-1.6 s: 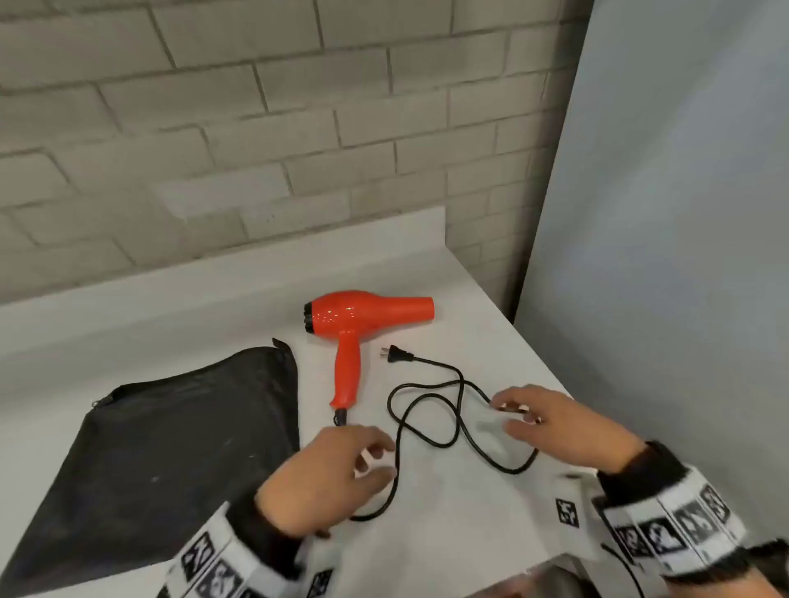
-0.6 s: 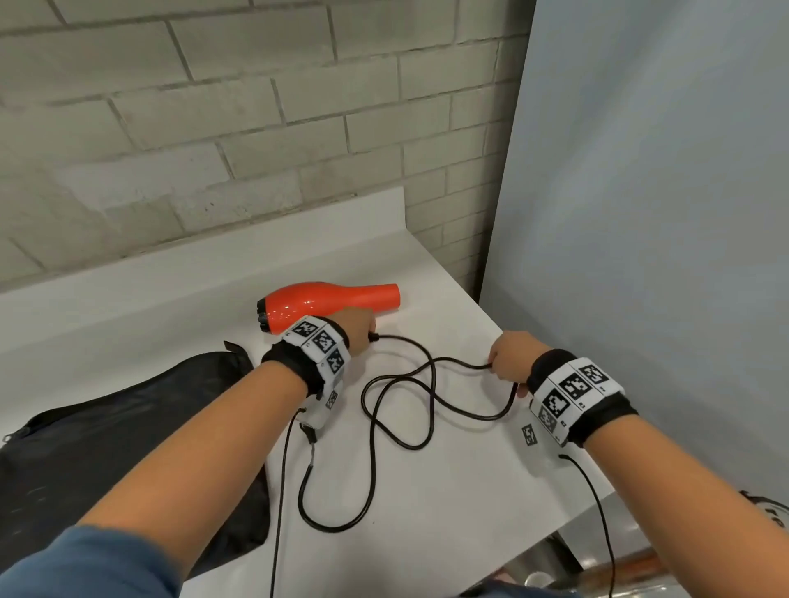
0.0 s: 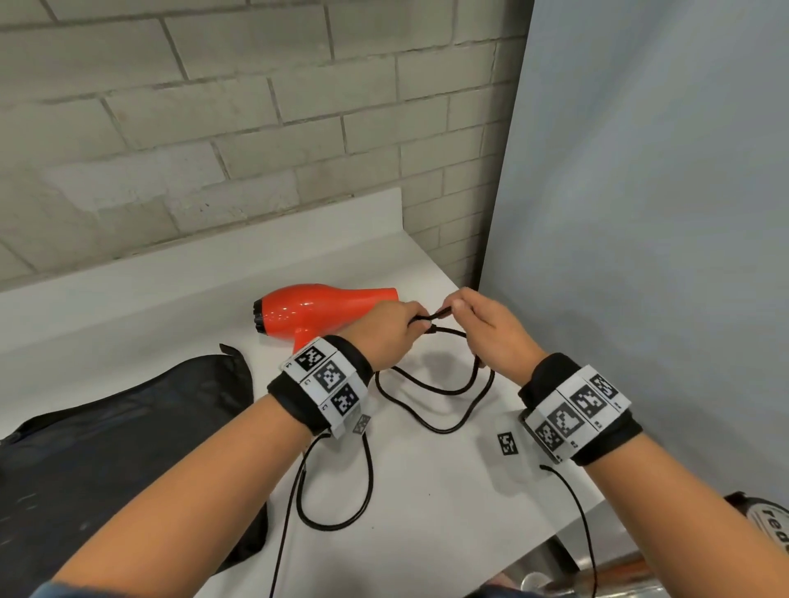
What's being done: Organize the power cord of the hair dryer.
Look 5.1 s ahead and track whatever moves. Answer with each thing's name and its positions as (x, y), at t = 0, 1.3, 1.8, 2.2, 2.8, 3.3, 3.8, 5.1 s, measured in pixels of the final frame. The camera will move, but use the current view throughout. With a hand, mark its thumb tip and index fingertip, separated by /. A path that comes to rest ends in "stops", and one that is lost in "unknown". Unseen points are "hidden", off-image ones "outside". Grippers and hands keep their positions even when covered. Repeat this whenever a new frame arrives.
orange hair dryer: (311, 308) (311, 308) (311, 308) (311, 308) (311, 308) (311, 308) (296, 319) (305, 383)
black power cord with plug: (429, 376) (372, 362) (388, 334) (405, 404) (392, 411) (349, 435) (349, 435) (386, 369)
left hand: (426, 319)/(428, 320) (379, 296)/(397, 314) (345, 219)/(366, 226) (377, 361)/(386, 365) (365, 383)/(373, 382) (289, 377)/(309, 349) (315, 396)/(334, 346) (315, 301)/(323, 267)
right hand: (456, 297)/(439, 313) (429, 330)/(419, 341) (480, 416)/(475, 408) (496, 366)/(488, 351) (486, 372)/(475, 356) (429, 420)/(410, 381) (352, 398)/(313, 380) (366, 234)/(353, 236)

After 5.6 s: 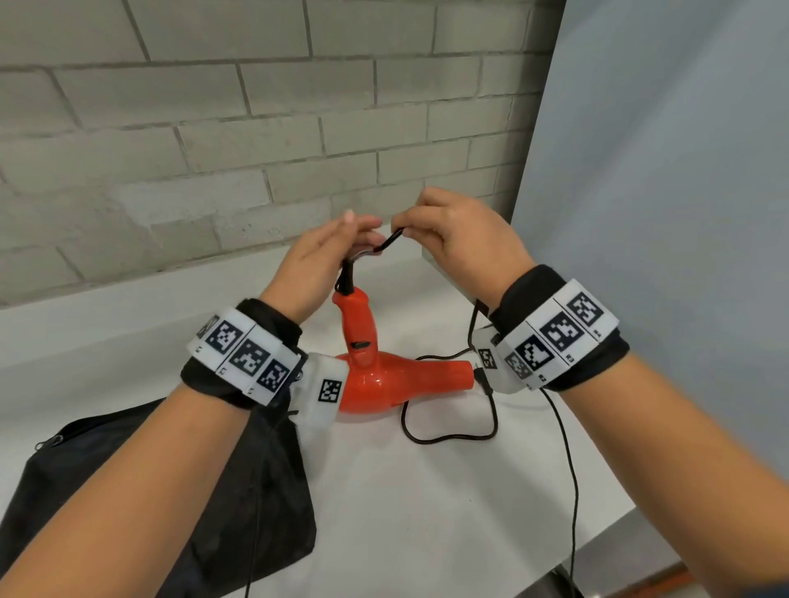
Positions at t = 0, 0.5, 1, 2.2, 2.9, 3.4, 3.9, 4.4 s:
orange hair dryer: (375, 380) (374, 384) (395, 369) (422, 355) (423, 353) (410, 363) stops
black power cord with plug: (472, 330) (394, 217) (383, 242) (423, 239) (415, 240) (390, 236) (407, 252) (405, 264)
left hand: (352, 210)/(382, 221) (366, 195)/(365, 238) (356, 204)/(379, 196) (399, 208)/(427, 237) (387, 224)/(408, 241) (365, 216)/(396, 212) (400, 225)/(423, 254) (395, 238)/(416, 271)
right hand: (400, 221)/(387, 217) (412, 219)/(405, 218) (405, 304)/(387, 264) (423, 209)/(404, 223) (442, 218)/(425, 227) (407, 313)/(403, 306) (415, 263)/(401, 259) (413, 257)/(415, 272)

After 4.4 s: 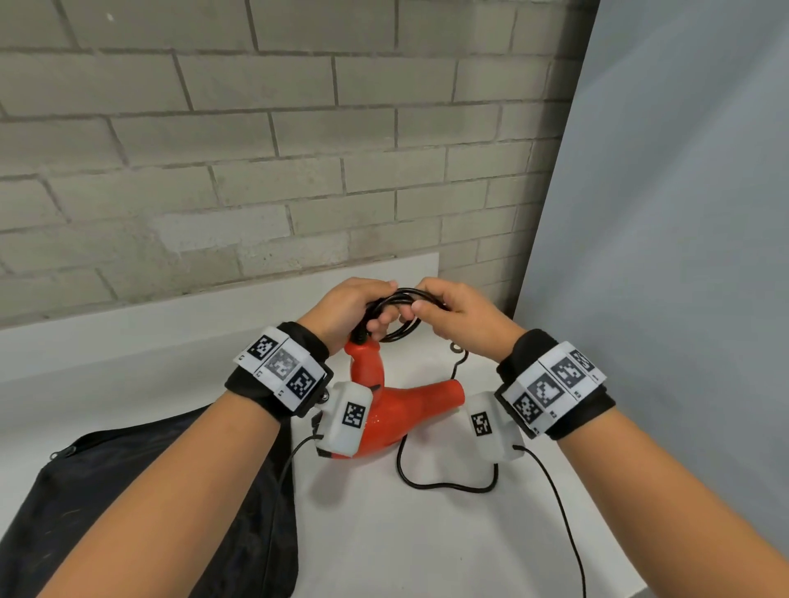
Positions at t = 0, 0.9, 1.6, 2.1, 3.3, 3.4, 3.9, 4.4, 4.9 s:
orange hair dryer: (382, 413) (373, 414) (378, 398) (371, 397) (368, 402) (368, 402) (372, 410) (374, 403) (364, 402)
black power cord with plug: (396, 311) (373, 295) (365, 258) (359, 274) (352, 283) (351, 285) (369, 301) (386, 308) (380, 303)
left hand: (395, 281)/(413, 314) (358, 266)/(375, 289) (343, 229)/(364, 254) (338, 247)/(360, 269) (334, 254)/(361, 254) (332, 256)/(359, 256) (357, 256)/(392, 308) (370, 271)/(389, 303) (373, 294)/(380, 277)
right hand: (412, 300)/(411, 316) (422, 315)/(414, 323) (452, 284)/(432, 274) (441, 306)/(425, 302) (400, 346)/(366, 336) (397, 357)/(366, 347) (375, 273)/(367, 261) (396, 298)/(390, 296) (395, 280)/(388, 283)

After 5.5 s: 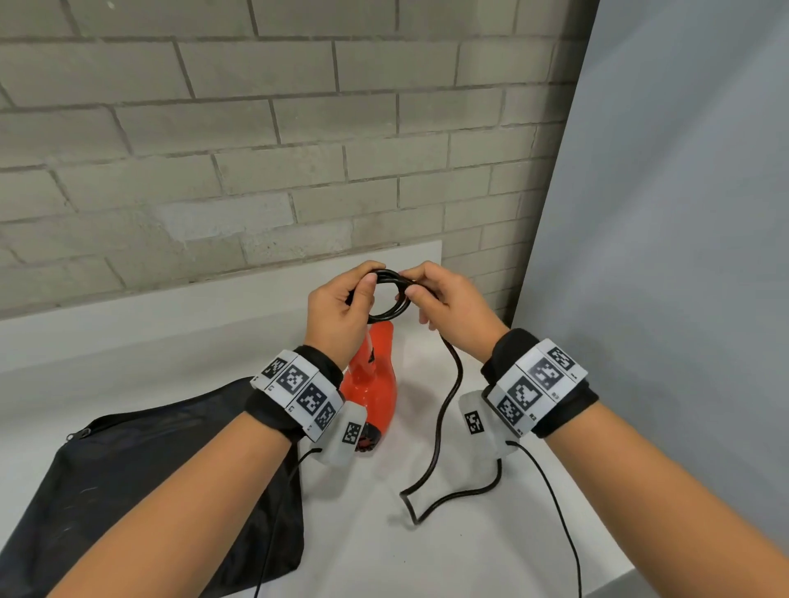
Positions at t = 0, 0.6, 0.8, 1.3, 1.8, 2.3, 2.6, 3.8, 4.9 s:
orange hair dryer: (372, 387) (375, 391) (372, 391) (374, 388) (376, 400) (372, 385) (371, 380) (358, 379) (357, 382)
black power cord with plug: (387, 295) (395, 300) (392, 300) (400, 301) (411, 307) (419, 303) (406, 298) (368, 280) (377, 291)
left hand: (368, 273)/(382, 258) (375, 278)/(389, 262) (373, 279)/(387, 263) (384, 278)/(396, 266) (396, 285)/(413, 272) (403, 283)/(421, 269) (387, 274)/(405, 257) (339, 264)/(349, 244) (359, 271)/(382, 259)
right hand: (407, 283)/(393, 279) (482, 429)/(503, 416) (485, 409)/(497, 407) (468, 337)/(463, 340) (426, 324)/(431, 334) (416, 295)/(422, 265) (398, 298)/(394, 311) (420, 355)/(426, 326) (386, 319)/(372, 323)

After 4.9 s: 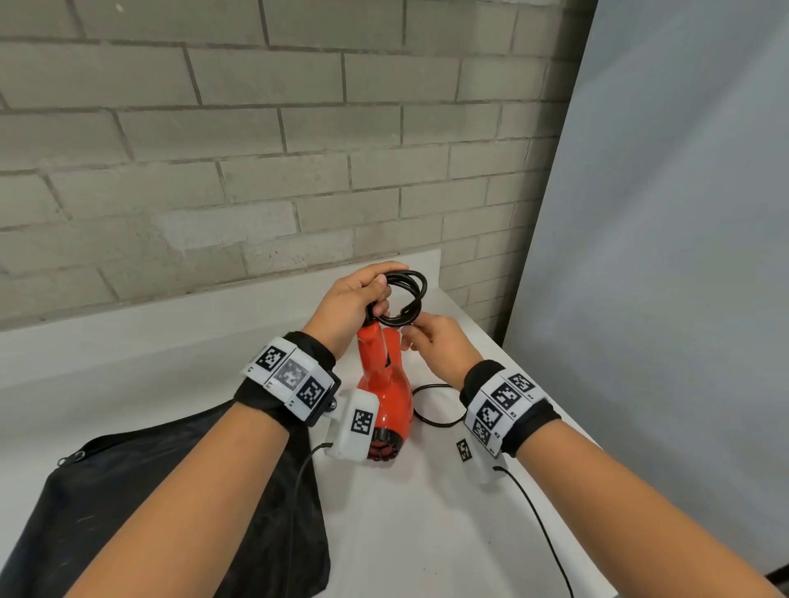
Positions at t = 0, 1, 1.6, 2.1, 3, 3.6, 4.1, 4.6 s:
left hand: (383, 278)/(407, 266) (408, 286)/(406, 280) (406, 291)/(410, 276) (414, 287)/(421, 277) (392, 277)/(397, 270) (395, 274)/(399, 274) (392, 274)/(398, 271) (390, 269)/(397, 265)
right hand: (406, 326)/(392, 330) (423, 248)/(414, 253) (419, 264)/(421, 285) (430, 227)/(422, 255) (433, 312)/(418, 313) (419, 330)/(408, 331) (474, 393)/(461, 376) (500, 324)/(493, 323)

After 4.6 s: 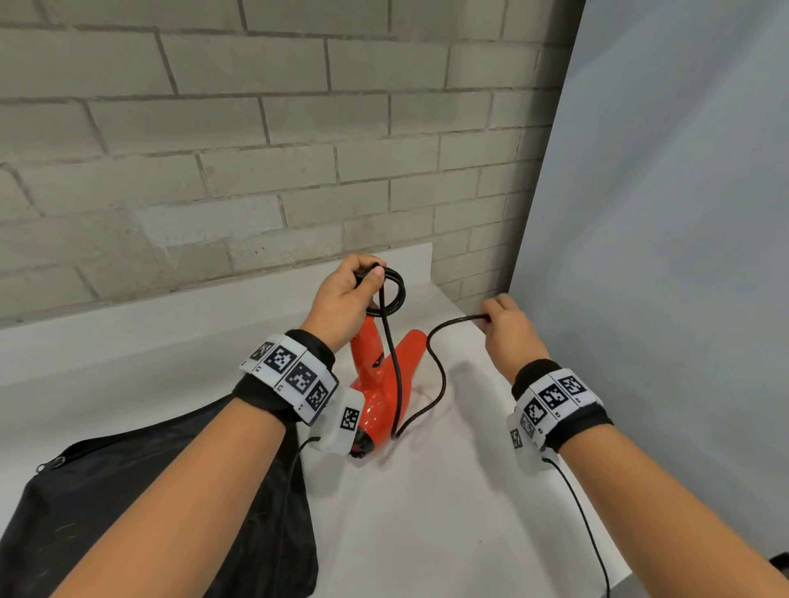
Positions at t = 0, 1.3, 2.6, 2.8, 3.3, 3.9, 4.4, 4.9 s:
orange hair dryer: (381, 390) (390, 394) (387, 399) (387, 398) (394, 402) (391, 401) stops
black power cord with plug: (382, 292) (406, 302) (403, 307) (404, 310) (408, 315) (402, 313) stops
left hand: (375, 265)/(383, 261) (406, 273)/(412, 281) (399, 273)/(405, 277) (403, 278)/(409, 282) (416, 298)/(418, 291) (411, 297)/(408, 290) (400, 284)/(418, 290) (385, 272)/(411, 286)
right hand: (490, 319)/(484, 319) (453, 321)/(458, 334) (398, 320)/(392, 274) (402, 317)/(386, 290) (460, 325)/(451, 324) (418, 309)/(400, 315) (425, 277)/(414, 282) (423, 272)/(416, 278)

